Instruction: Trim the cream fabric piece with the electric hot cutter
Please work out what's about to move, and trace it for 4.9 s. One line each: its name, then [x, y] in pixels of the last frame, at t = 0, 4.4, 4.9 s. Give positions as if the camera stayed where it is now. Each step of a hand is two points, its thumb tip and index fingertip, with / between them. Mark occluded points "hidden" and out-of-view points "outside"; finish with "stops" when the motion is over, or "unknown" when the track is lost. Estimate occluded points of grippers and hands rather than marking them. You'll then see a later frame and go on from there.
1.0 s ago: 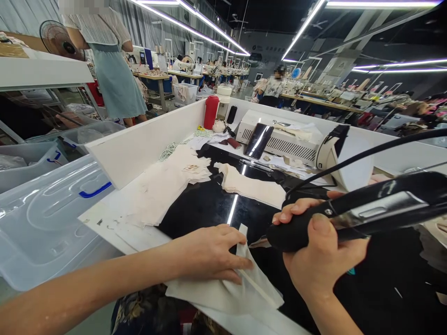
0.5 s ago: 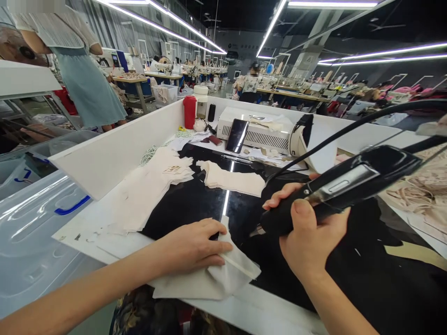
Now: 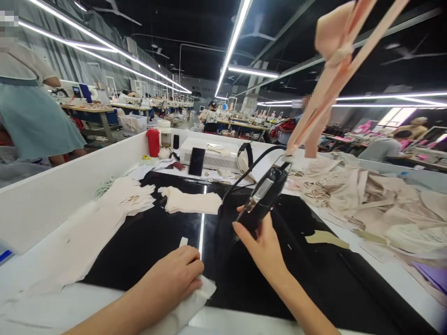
black electric hot cutter: [262, 200] [276, 203] [276, 203]
cream fabric piece: [189, 300] outside outside
left hand: [196, 277]/[197, 280] [184, 330]/[185, 332] [183, 329]/[184, 331]

